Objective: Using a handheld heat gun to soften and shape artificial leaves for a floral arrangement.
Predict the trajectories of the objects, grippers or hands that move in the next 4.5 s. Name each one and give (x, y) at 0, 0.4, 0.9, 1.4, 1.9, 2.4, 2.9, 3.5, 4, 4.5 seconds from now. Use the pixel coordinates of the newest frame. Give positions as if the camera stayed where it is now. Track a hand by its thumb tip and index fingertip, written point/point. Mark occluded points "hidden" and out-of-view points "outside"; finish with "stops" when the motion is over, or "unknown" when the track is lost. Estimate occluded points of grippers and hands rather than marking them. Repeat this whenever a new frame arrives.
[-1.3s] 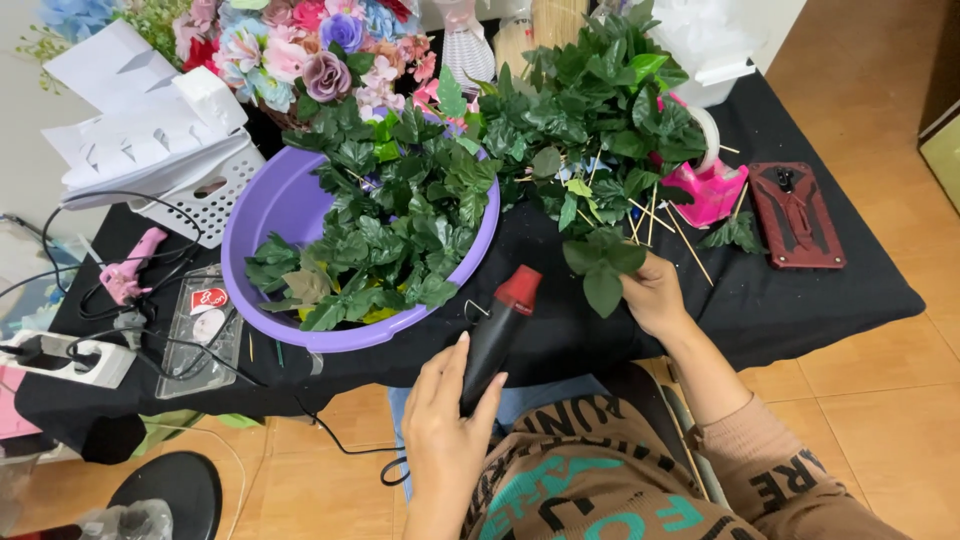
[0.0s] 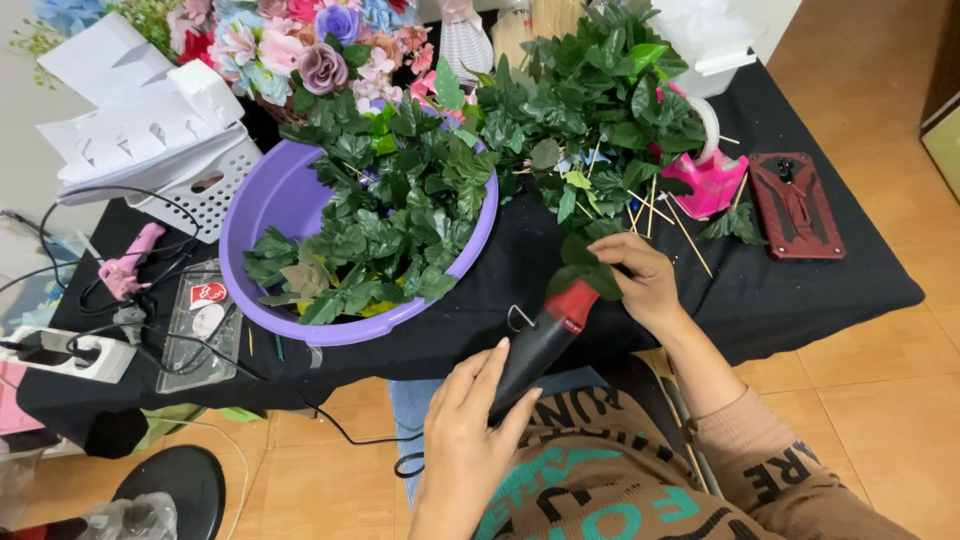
black heat gun with red nozzle: (535, 348) (522, 352) (527, 362) (538, 363) (557, 362) (558, 359) (562, 360) (568, 376) (526, 359) (508, 365)
green artificial leaf sprig: (583, 268) (593, 253) (601, 263) (602, 267) (602, 271) (606, 275) (608, 272) (603, 270) (609, 268) (601, 293)
left hand: (532, 392)/(502, 340) (519, 393)/(490, 346) (522, 404)/(496, 352) (532, 405)/(510, 352) (549, 402)/(526, 349) (549, 398)/(527, 346) (550, 400)/(528, 348) (560, 414)/(543, 358) (522, 403)/(496, 349) (504, 410)/(473, 355)
right hand: (595, 265)/(591, 259) (602, 257)/(596, 252) (598, 263)/(594, 255) (598, 264)/(594, 251) (596, 269)/(594, 258) (593, 284)/(588, 270) (592, 280)/(585, 273) (593, 279)/(589, 267) (605, 265)/(608, 283) (607, 281)/(607, 281)

